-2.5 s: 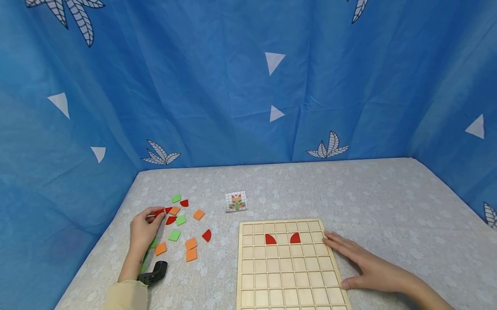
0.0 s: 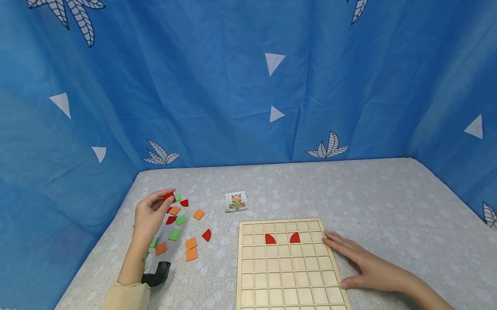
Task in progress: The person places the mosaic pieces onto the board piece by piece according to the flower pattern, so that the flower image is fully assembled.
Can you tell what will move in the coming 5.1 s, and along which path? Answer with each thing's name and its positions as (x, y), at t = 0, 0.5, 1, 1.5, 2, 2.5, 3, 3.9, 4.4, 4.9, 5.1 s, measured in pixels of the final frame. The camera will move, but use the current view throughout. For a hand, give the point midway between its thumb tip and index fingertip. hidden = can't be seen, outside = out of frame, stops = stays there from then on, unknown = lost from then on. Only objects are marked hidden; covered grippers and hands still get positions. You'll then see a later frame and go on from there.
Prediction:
red quarter-circle tile: (169, 197) (177, 193) (205, 203) (221, 212) (235, 222) (254, 244) (260, 252) (272, 267) (273, 275) stops
left hand: (170, 196) (179, 193) (207, 202) (221, 212) (237, 221) (254, 243) (263, 257) (272, 269) (275, 275) (275, 277) (274, 279)

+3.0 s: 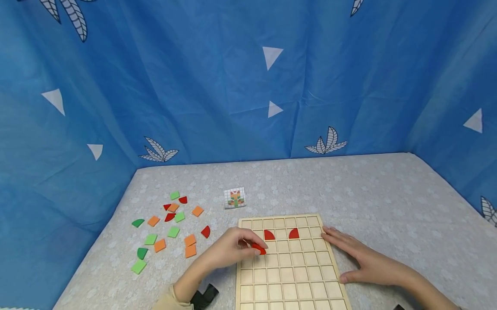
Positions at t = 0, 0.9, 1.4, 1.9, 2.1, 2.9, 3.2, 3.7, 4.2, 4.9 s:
red quarter-circle tile: (259, 249) (271, 264) (273, 271) (274, 274) stops
left hand: (263, 254) (271, 266) (274, 271) (274, 274) (274, 275) (275, 280) (274, 279) (269, 273) (238, 249) (190, 240)

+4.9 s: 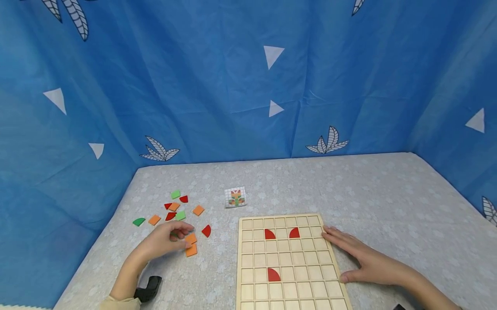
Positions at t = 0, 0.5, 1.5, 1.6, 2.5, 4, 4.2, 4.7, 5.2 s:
orange square tile: (191, 239) (190, 241) (189, 240) (188, 241) (192, 239) (247, 228) (255, 232) (267, 241) (271, 244)
left hand: (190, 239) (191, 245) (190, 247) (190, 247) (193, 240) (248, 228) (255, 231) (267, 241) (269, 244)

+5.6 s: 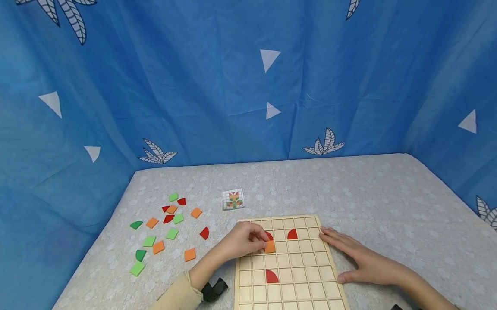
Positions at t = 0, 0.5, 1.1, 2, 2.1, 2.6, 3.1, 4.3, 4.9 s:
left hand: (268, 248) (268, 247) (268, 249) (259, 243) (253, 240) (205, 212) (194, 211) (197, 214) (198, 215)

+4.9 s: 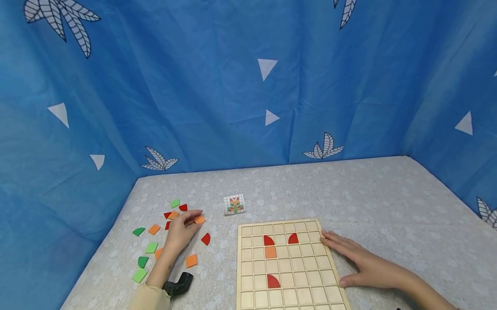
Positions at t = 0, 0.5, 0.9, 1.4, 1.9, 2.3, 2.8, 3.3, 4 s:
orange square tile: (200, 220) (200, 220) (201, 220) (201, 220) (206, 215) (219, 219) (255, 233) (269, 242) (279, 245)
left hand: (199, 220) (200, 221) (200, 222) (200, 221) (206, 217) (221, 219) (255, 233) (270, 242) (280, 245)

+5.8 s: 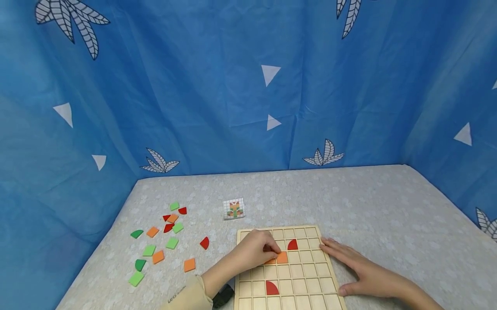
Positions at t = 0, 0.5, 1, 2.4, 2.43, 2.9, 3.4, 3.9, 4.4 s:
left hand: (280, 258) (280, 257) (257, 248) (191, 265) (191, 265) (190, 267) (189, 268) (188, 268) (188, 261)

